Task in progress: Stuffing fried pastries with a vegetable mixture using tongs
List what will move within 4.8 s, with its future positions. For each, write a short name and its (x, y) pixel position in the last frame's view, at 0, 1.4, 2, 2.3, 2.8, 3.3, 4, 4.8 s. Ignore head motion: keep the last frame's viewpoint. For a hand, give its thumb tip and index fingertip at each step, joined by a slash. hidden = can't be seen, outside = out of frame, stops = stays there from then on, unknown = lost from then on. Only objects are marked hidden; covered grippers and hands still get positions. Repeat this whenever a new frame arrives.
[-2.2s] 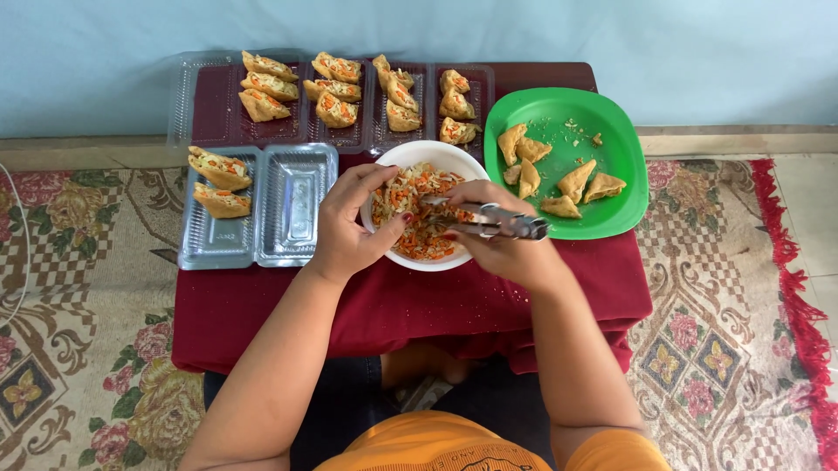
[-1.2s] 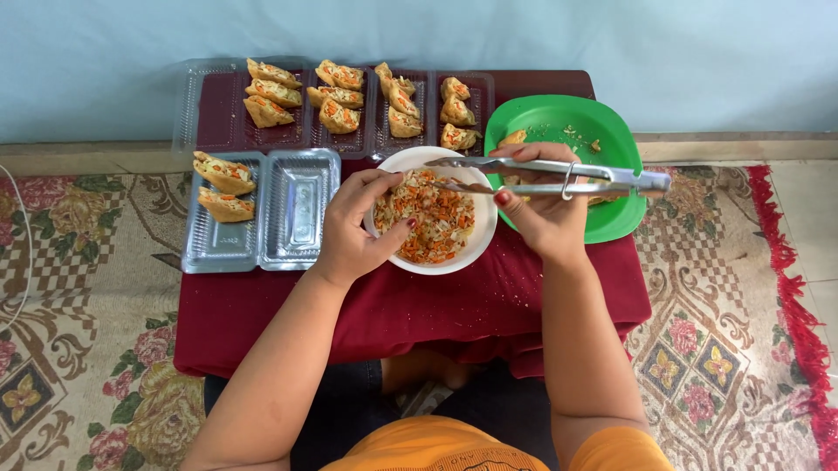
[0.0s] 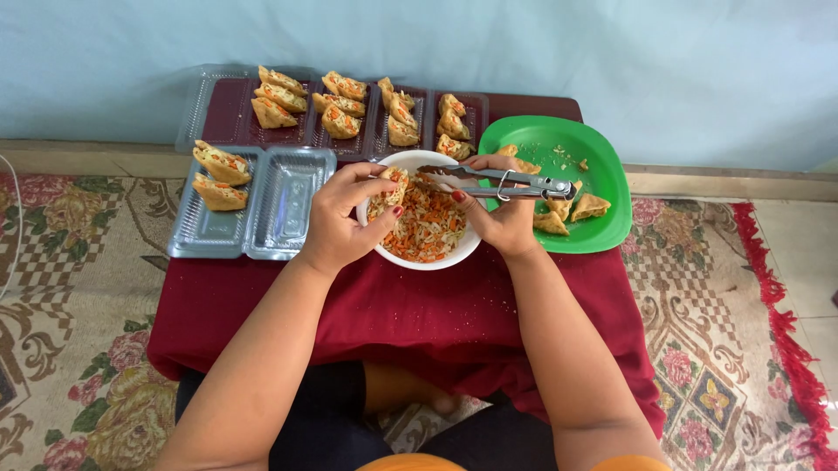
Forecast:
metal tongs: (503, 184) (490, 201) (489, 209) (511, 197) (525, 201) (516, 207) (522, 204) (506, 211)
left hand: (398, 206)/(396, 185) (398, 197)/(381, 178) (394, 199)/(370, 173) (395, 197)/(374, 172) (404, 208)/(383, 180) (401, 206)/(384, 181) (381, 191)/(388, 173) (393, 209)/(398, 175)
right hand: (456, 191)/(480, 167) (441, 211)/(458, 190) (437, 217)/(453, 197) (455, 205)/(478, 183) (472, 209)/(501, 187) (463, 216)/(491, 184) (473, 218)/(502, 184) (456, 223)/(482, 190)

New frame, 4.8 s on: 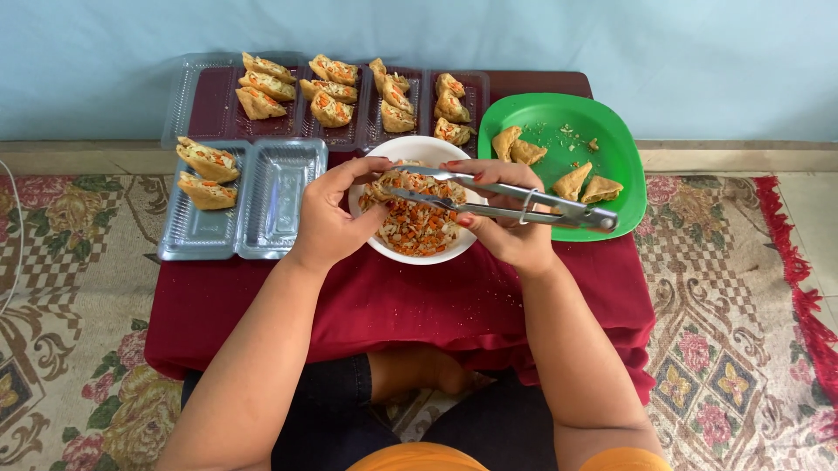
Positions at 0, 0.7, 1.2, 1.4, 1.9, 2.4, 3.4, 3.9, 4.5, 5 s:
metal tongs: (508, 201) (508, 192) (527, 192) (535, 186) (535, 175) (521, 192) (523, 123) (539, 68) (526, 76) (524, 85)
stuffed fried pastry: (384, 187) (388, 177) (384, 186) (385, 184) (390, 182) (384, 187) (394, 183) (407, 169) (401, 173) (402, 175)
left hand: (389, 202)/(392, 166) (383, 193)/(371, 162) (397, 197)/(383, 177) (394, 193)/(383, 171) (397, 202)/(384, 169) (392, 203)/(388, 168) (391, 200)/(392, 167) (401, 186)/(405, 154) (399, 189)/(399, 156) (400, 191)/(400, 159)
right hand: (454, 216)/(481, 180) (455, 204)/(471, 184) (480, 203)/(509, 174) (488, 198)/(517, 164) (484, 189)/(509, 159) (466, 200)/(495, 175) (463, 165)/(474, 120) (492, 138)/(467, 105) (467, 143)/(451, 110) (455, 153)/(443, 117)

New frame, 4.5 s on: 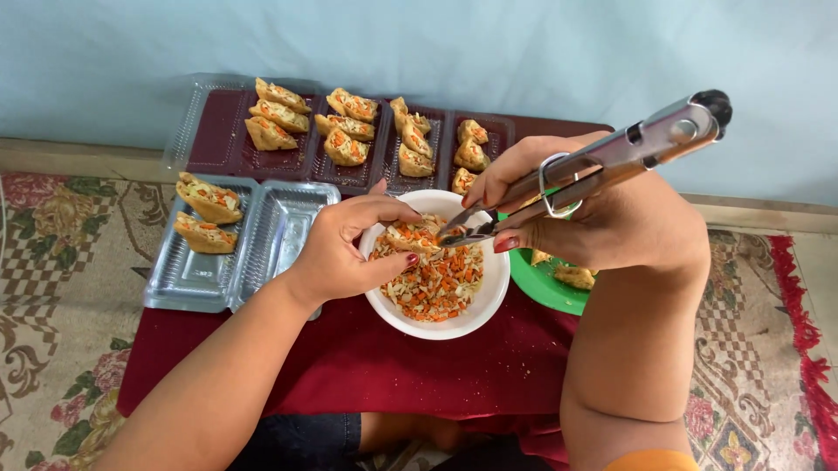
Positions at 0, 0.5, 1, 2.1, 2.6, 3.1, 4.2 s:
metal tongs: (576, 177) (573, 187) (584, 189) (522, 216) (447, 217) (588, 177) (553, 166)
stuffed fried pastry: (414, 238) (415, 241) (413, 239) (402, 209) (393, 207) (406, 222) (404, 219)
left hand: (410, 255)/(414, 219) (411, 258)/(415, 222) (410, 257)/(417, 220) (399, 226)/(397, 195) (392, 226)/(396, 192) (403, 237)/(407, 205) (403, 236)/(405, 201)
right hand: (498, 240)/(484, 201) (484, 249)/(474, 208) (479, 246)/(473, 205) (472, 263)/(441, 231) (439, 247)/(410, 234) (499, 209)/(487, 190) (469, 223)/(462, 181)

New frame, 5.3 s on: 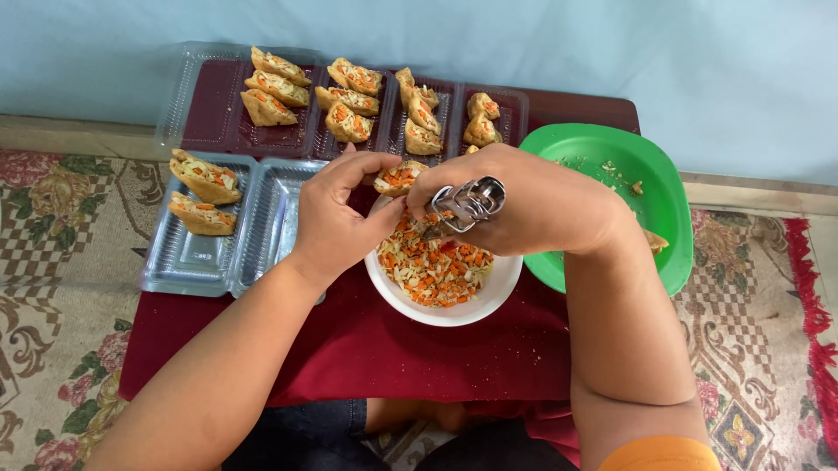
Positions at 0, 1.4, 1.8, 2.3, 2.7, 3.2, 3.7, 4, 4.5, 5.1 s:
metal tongs: (463, 208) (595, 156) (597, 154) (583, 166) (571, 164) (608, 166) (597, 143) (586, 149) (571, 155) (611, 140)
stuffed fried pastry: (399, 178) (415, 202) (415, 201) (415, 201) stops
left hand: (400, 198)/(396, 164) (415, 218)/(417, 180) (411, 218)/(420, 188) (410, 217)/(418, 189) (410, 217)/(416, 181) (408, 212)/(417, 188) (408, 207)/(413, 186) (408, 207)/(413, 189) (405, 214)/(410, 161) (404, 216)/(408, 163)
right hand: (446, 236)/(420, 215) (493, 206)/(495, 166) (498, 222)/(495, 162) (512, 204)/(498, 167) (482, 225)/(477, 167) (510, 220)/(504, 183) (525, 195)/(510, 168) (506, 207)/(501, 176) (488, 219)/(484, 170) (510, 207)/(506, 149)

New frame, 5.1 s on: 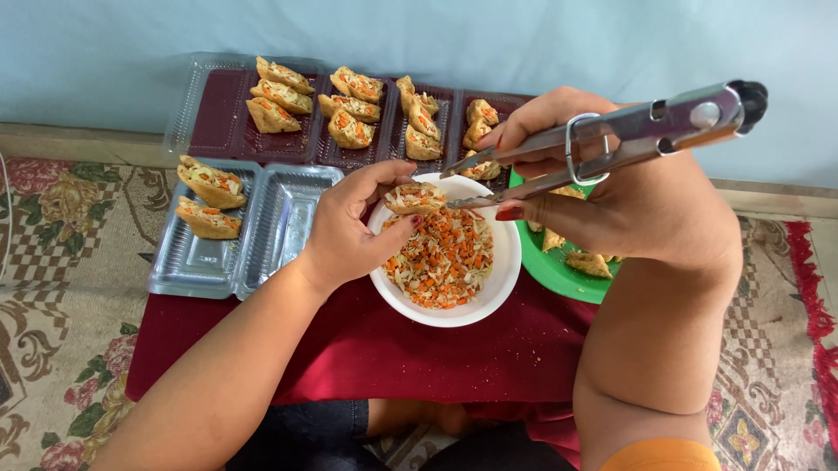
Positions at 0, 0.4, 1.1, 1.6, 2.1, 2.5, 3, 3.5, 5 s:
metal tongs: (602, 144) (575, 156) (580, 159) (584, 167) (577, 164) (583, 160) (554, 165) (596, 152) (671, 162)
left hand: (405, 219)/(409, 168) (408, 221)/(409, 172) (408, 223)/(398, 188) (410, 222)/(383, 194) (408, 221)/(394, 200) (409, 220)/(403, 198) (409, 218)/(407, 203) (404, 216)/(416, 189) (408, 225)/(411, 154)
right hand: (507, 209)/(502, 154) (486, 204)/(484, 156) (497, 210)/(490, 168) (473, 206)/(487, 170) (483, 204)/(477, 157) (488, 211)/(482, 162) (474, 201)/(468, 159) (497, 193)/(494, 156) (544, 202)/(590, 133)

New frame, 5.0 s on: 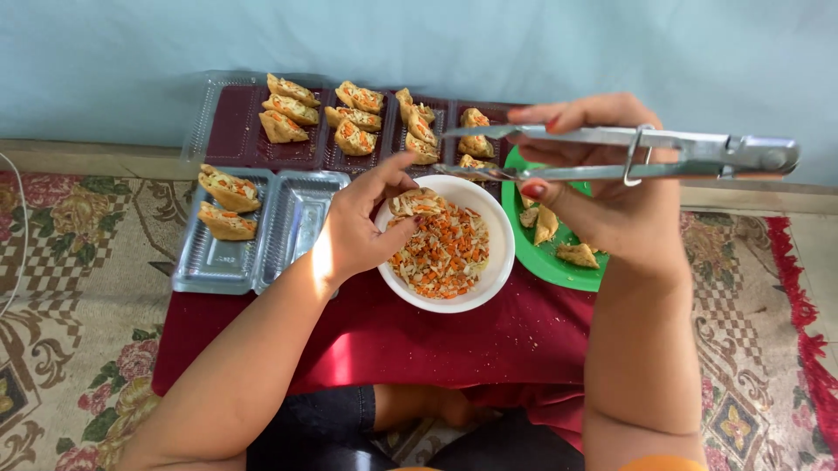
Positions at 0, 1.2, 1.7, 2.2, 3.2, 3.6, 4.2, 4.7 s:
metal tongs: (622, 153) (535, 228) stops
stuffed fried pastry: (419, 204) (411, 229) (409, 241) (411, 246) (236, 251) (230, 237) stops
left hand: (410, 220)/(412, 157) (409, 251)/(413, 210) (389, 260)/(406, 223) (401, 259)/(409, 239) (237, 261)/(225, 250) (234, 255)/(224, 239) stops
right hand: (525, 191)/(558, 132) (510, 232)/(528, 210) (511, 238)/(528, 213) stops

